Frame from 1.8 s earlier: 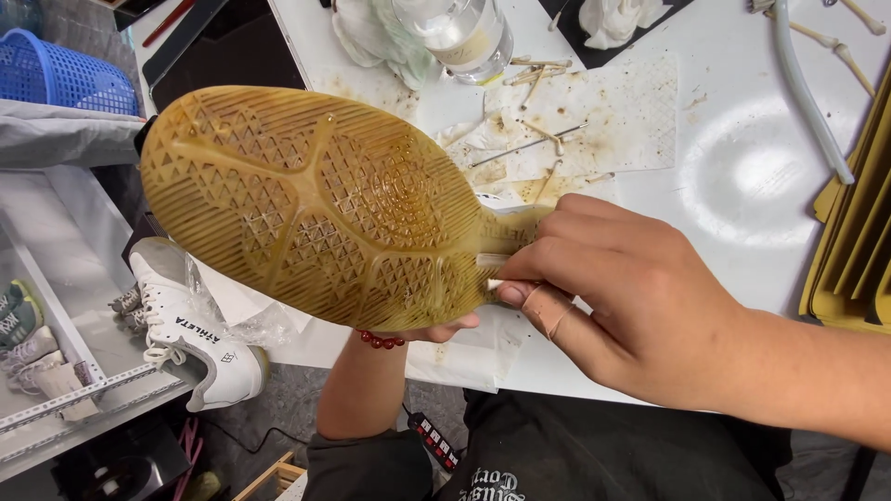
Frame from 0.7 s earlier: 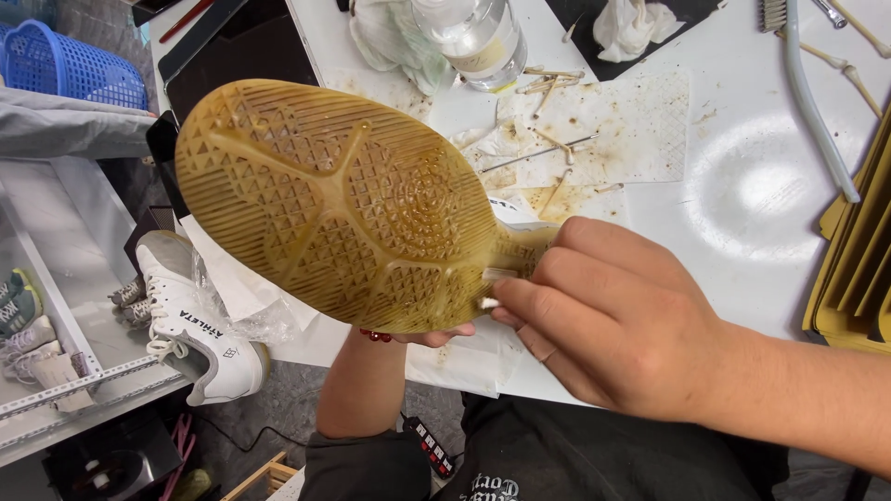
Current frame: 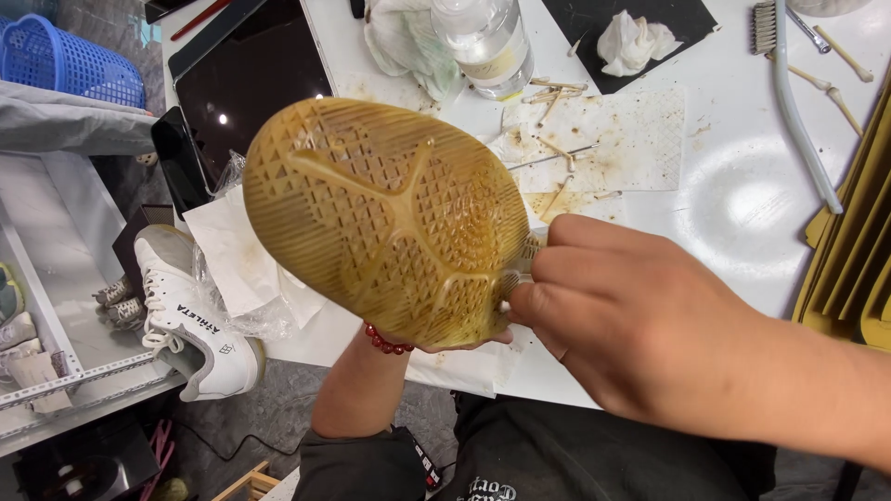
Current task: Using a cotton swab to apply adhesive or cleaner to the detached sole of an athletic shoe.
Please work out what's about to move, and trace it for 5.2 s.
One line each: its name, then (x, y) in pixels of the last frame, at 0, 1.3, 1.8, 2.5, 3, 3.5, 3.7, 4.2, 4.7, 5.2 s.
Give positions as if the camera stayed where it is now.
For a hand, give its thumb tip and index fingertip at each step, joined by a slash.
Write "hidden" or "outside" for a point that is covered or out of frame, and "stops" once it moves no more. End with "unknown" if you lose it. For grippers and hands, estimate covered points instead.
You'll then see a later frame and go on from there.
athletic shoe with tan rubber sole: (397, 227) (387, 258) (389, 247) (277, 187) (171, 253) (366, 268) (403, 271) (396, 260) (387, 255) (381, 247)
cotton swab: (505, 306) (490, 384) (502, 364) (512, 348) (573, 235) (540, 254) (494, 300) (488, 297) (481, 293) (477, 285)
flat stained white paper towel: (457, 367) (457, 367) (479, 355) (479, 347) (523, 297) (495, 375) stops
left hand: (492, 339)/(494, 265) (307, 317)/(257, 121) (300, 295)/(228, 128) (139, 280)/(60, 209) (93, 336)/outside (271, 310)/(236, 105) (328, 318)/(328, 99) (346, 291)/(313, 106) (357, 292)/(313, 115) (366, 281)/(308, 125)
right hand: (532, 327)/(532, 314) (522, 401)/(492, 389) (540, 380)/(535, 360) (522, 353)/(521, 342) (585, 242)/(580, 227) (573, 262)/(558, 243) (536, 313)/(500, 298) (515, 298)/(507, 292) (503, 292)/(494, 288) (507, 284)/(491, 290)

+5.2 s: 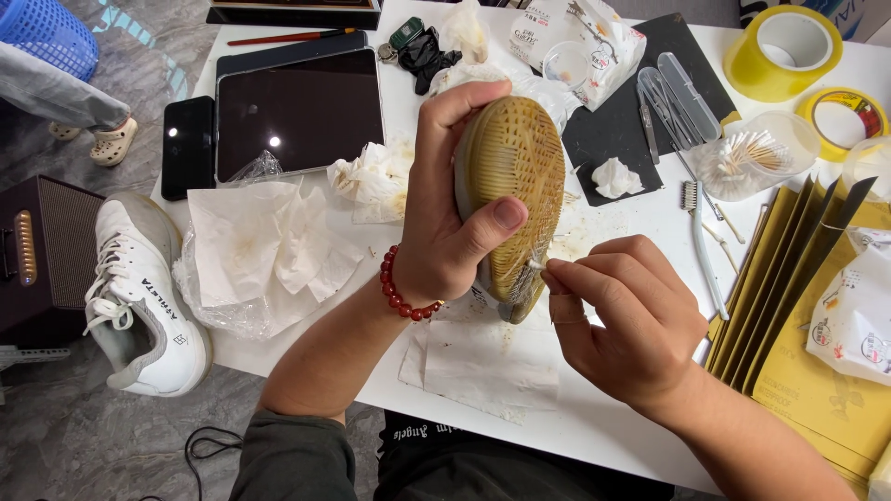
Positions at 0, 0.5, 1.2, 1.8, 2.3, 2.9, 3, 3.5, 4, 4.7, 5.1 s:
athletic shoe with tan rubber sole: (515, 198) (511, 204) (509, 209) (503, 214) (501, 214) (521, 203) (524, 201) (526, 192) (538, 183) (515, 208) (518, 210)
left hand: (514, 209)/(490, 105) (513, 207)/(486, 108) (515, 228)/(482, 121) (508, 234)/(462, 135) (483, 217)/(459, 114) (512, 176)/(516, 93) (510, 167)/(524, 101) (505, 169)/(515, 103) (545, 181)/(520, 107) (493, 165)/(502, 109) (510, 178)/(509, 117)
right hand: (554, 272)/(558, 263) (551, 273)/(555, 263) (555, 277)/(548, 282) (559, 289)/(558, 277) (555, 275)/(545, 280) (540, 274)/(550, 257) (545, 273)/(552, 258) (561, 287)/(552, 266) (560, 275)/(560, 267) (556, 294)/(555, 270) (560, 283)/(550, 267)

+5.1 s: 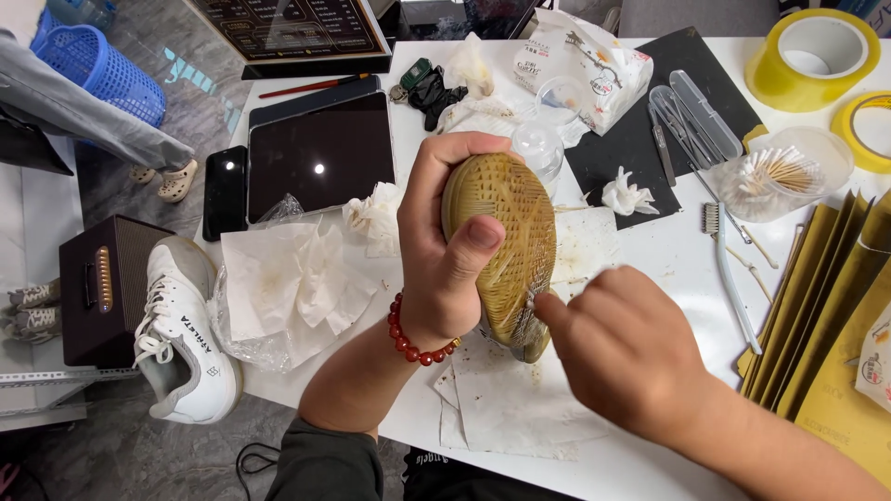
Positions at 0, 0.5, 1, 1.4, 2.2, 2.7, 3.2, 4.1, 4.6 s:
left hand: (488, 226)/(496, 162) (505, 232)/(495, 164) (469, 217)/(479, 152) (470, 230)/(484, 154) (510, 253)/(495, 162) (482, 233)/(488, 147) (490, 240)/(491, 149) (528, 258)/(503, 162) (506, 239)/(488, 158)
right hand: (559, 314)/(545, 299) (548, 311)/(544, 309) (556, 305)/(556, 291) (542, 314)/(537, 297) (547, 329)/(541, 317) (560, 342)/(551, 330) (540, 327)/(538, 311) (554, 342)/(548, 336) (556, 309)/(555, 312)

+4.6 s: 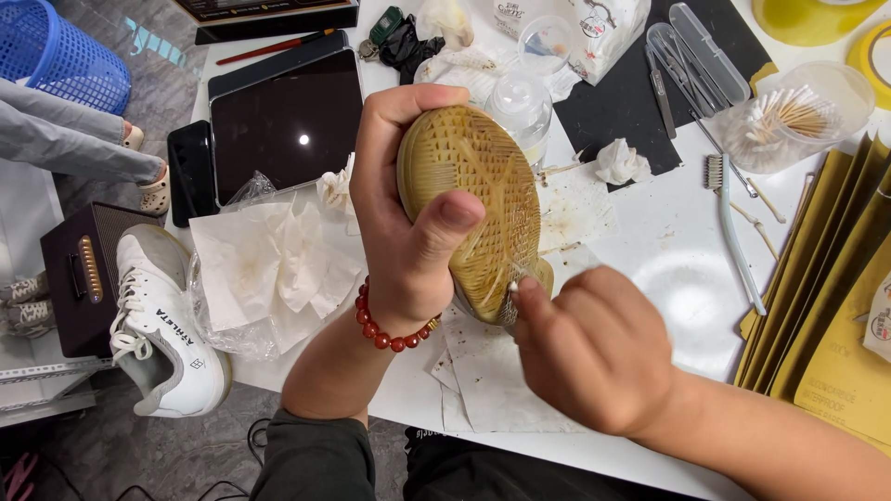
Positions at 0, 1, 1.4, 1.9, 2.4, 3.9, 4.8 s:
athletic shoe with tan rubber sole: (476, 213) (476, 228) (476, 229) (471, 225) (468, 231) (464, 221) (475, 225)
cotton swab: (512, 288) (510, 302) (512, 306) (509, 293) (516, 297) (521, 290) (523, 303)
left hand: (465, 212)/(451, 115) (465, 210)/(463, 130) (473, 213)/(464, 132) (474, 221)/(452, 135) (422, 205)/(447, 121) (426, 208)/(430, 113) (463, 237)/(447, 120)
right hand: (536, 283)/(535, 288) (530, 314)/(524, 307) (536, 320)/(529, 313) (528, 294)/(529, 302) (534, 316)/(534, 301) (537, 305)/(540, 290) (540, 312)/(532, 310)

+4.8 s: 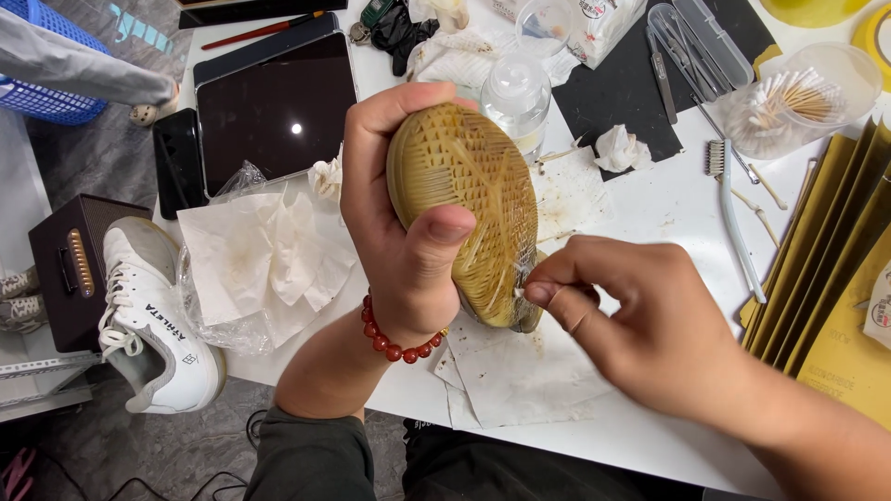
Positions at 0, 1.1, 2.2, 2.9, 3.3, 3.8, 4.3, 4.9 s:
athletic shoe with tan rubber sole: (468, 213) (483, 211) (498, 225) (487, 222) (480, 224) (478, 226) (484, 228) (497, 241)
cotton swab: (521, 292) (526, 289) (535, 300) (526, 289) (519, 287) (519, 284) (528, 290) (538, 303)
left hand: (453, 226)/(437, 102) (468, 215)/(446, 108) (442, 238)/(469, 106) (419, 251)/(456, 108) (415, 248)/(450, 110) (414, 244)/(447, 112) (429, 252)/(455, 113) (459, 274)/(454, 130)
right hand: (539, 301)/(530, 299) (539, 300)/(537, 291) (554, 302)/(547, 327) (553, 301)/(546, 288) (547, 306)/(541, 281) (562, 305)/(541, 274) (569, 315)/(549, 286) (561, 314)/(549, 309)

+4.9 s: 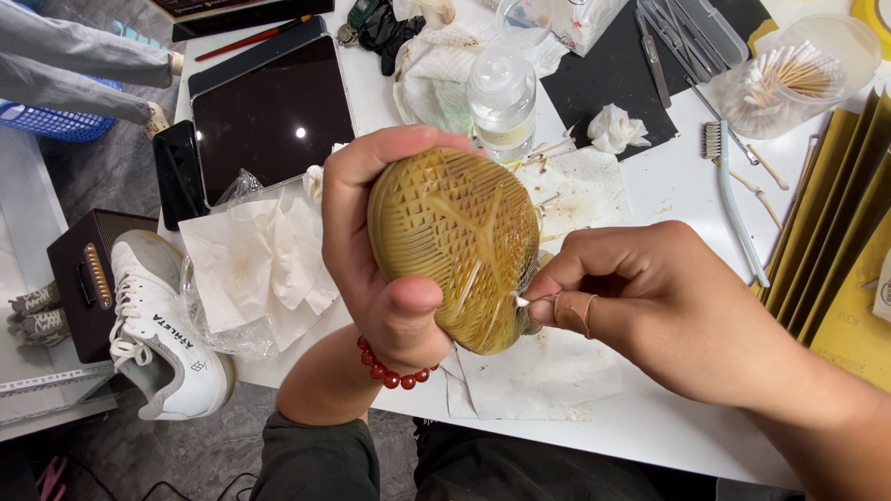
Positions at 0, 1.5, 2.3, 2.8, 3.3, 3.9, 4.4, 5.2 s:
athletic shoe with tan rubber sole: (459, 248) (488, 233) (499, 233) (454, 212) (459, 223) (469, 234) (477, 228) (477, 225)
cotton swab: (523, 301) (542, 290) (548, 290) (549, 266) (511, 290) (514, 292) (528, 288) (547, 281)
left hand: (412, 289)/(415, 136) (473, 286)/(422, 148) (482, 278)/(445, 139) (371, 193)/(399, 103) (381, 225)/(414, 109) (414, 247)/(431, 125) (430, 248)/(432, 119) (395, 242)/(434, 107)
right hand: (547, 311)/(535, 306) (571, 302)/(565, 281) (569, 316)/(560, 295) (580, 279)/(578, 265) (534, 316)/(528, 281) (555, 319)/(539, 290) (554, 330)/(539, 294) (562, 296)/(555, 313)

